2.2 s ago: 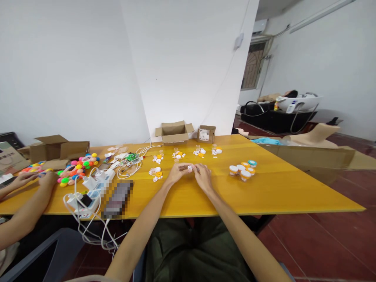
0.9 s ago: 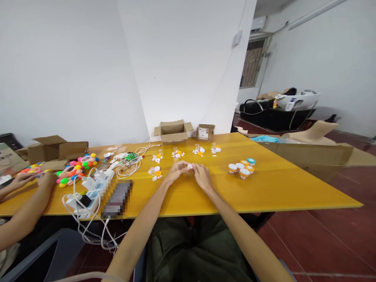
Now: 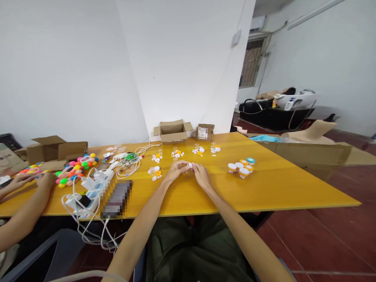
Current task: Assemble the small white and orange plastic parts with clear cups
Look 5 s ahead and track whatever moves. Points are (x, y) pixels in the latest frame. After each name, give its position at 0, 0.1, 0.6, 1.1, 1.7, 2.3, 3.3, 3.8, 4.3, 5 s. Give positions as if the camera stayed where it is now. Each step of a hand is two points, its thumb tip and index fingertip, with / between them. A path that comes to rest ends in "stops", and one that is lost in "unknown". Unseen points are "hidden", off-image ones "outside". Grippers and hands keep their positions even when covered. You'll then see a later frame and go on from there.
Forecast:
left hand: (192, 168)/(191, 165) (192, 167)/(191, 165) (179, 167)/(181, 167) (175, 168)/(177, 165) (192, 165)/(191, 166) (192, 166)/(191, 165) (193, 168)/(192, 165) (193, 167)/(192, 165) (185, 166)/(186, 166) (178, 167)/(181, 165)
right hand: (191, 162)/(190, 172) (191, 162)/(190, 172) (190, 162)/(191, 171) (189, 164)/(187, 168) (189, 166)/(186, 166) (191, 164)/(188, 169) (191, 163)/(190, 171) (192, 163)/(190, 171) (191, 163)/(190, 169) (187, 172)/(184, 174)

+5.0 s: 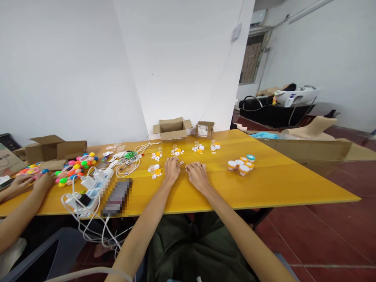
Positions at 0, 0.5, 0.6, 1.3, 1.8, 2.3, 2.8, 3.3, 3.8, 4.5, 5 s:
left hand: (178, 165)/(180, 163) (176, 165)/(179, 163) (176, 166)/(179, 164) (178, 167)/(183, 164) (173, 169)/(177, 162) (172, 167)/(174, 161) (174, 162)/(175, 159) (181, 166)/(185, 165) (182, 166)/(185, 166) (185, 165)/(188, 166) (181, 164)/(185, 164)

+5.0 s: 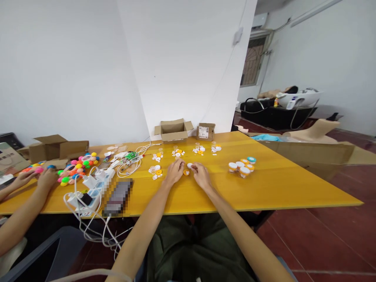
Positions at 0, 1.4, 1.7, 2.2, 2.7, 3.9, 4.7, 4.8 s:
left hand: (182, 165)/(186, 165) (184, 172)/(188, 171) stops

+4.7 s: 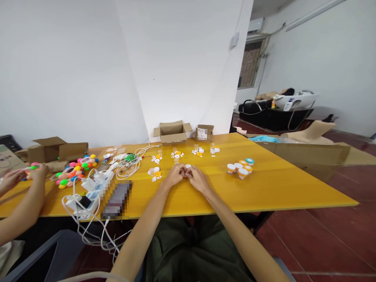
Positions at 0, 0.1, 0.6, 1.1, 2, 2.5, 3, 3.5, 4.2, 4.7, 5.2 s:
clear cup with white and orange insert: (186, 172) (186, 172) (187, 172) (187, 172) (186, 173) (186, 171) (187, 171) (188, 171) (193, 167) (193, 167) (189, 168)
left hand: (182, 174)/(186, 174) (182, 174)/(186, 174) (184, 176)/(187, 173) (186, 176)/(189, 172) (187, 176)/(188, 172) (186, 174)/(188, 170) (190, 170)/(190, 170) (191, 170)/(187, 173) (182, 170)/(182, 172) (186, 175)/(187, 175) (188, 175)/(188, 177)
right hand: (187, 174)/(185, 176) (187, 174)/(185, 176) (188, 173)/(185, 175) (187, 173)/(186, 175) (190, 170)/(190, 172) (189, 168)/(189, 170) (187, 165)/(187, 167) (188, 165)/(188, 168) (194, 166)/(193, 166) (194, 166)/(193, 166) (190, 169)/(189, 168)

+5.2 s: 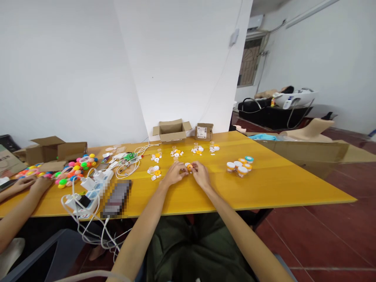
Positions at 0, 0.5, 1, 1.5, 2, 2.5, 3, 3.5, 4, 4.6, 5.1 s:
left hand: (188, 174)/(188, 175) (187, 170)/(187, 172) (187, 165)/(187, 168) (188, 164)/(186, 167) (188, 165)/(188, 167) (189, 165)/(187, 167) (181, 165)/(183, 167) (180, 167)/(185, 168) stops

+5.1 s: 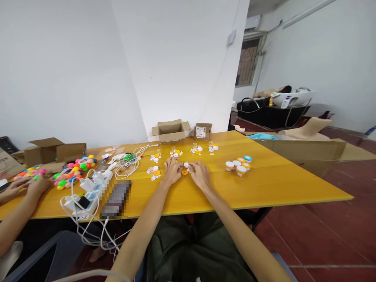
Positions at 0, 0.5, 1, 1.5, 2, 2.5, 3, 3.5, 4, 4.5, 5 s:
left hand: (180, 169)/(184, 169) (177, 167)/(181, 162) (178, 167)/(179, 161) (179, 168)/(180, 166) (179, 170)/(181, 168) (178, 170)/(180, 168) (178, 169)/(180, 166) (176, 169)/(180, 164) (177, 168)/(180, 164) (175, 159)/(175, 157) (180, 162)/(180, 156)
right hand: (189, 167)/(186, 166) (189, 169)/(185, 168) (190, 170)/(185, 170) (189, 170)/(183, 169) (187, 170)/(180, 169) (189, 172)/(181, 171) (189, 171)/(183, 170) (187, 170)/(183, 170) (189, 169)/(185, 170) (199, 158)/(196, 162) (193, 159)/(191, 162)

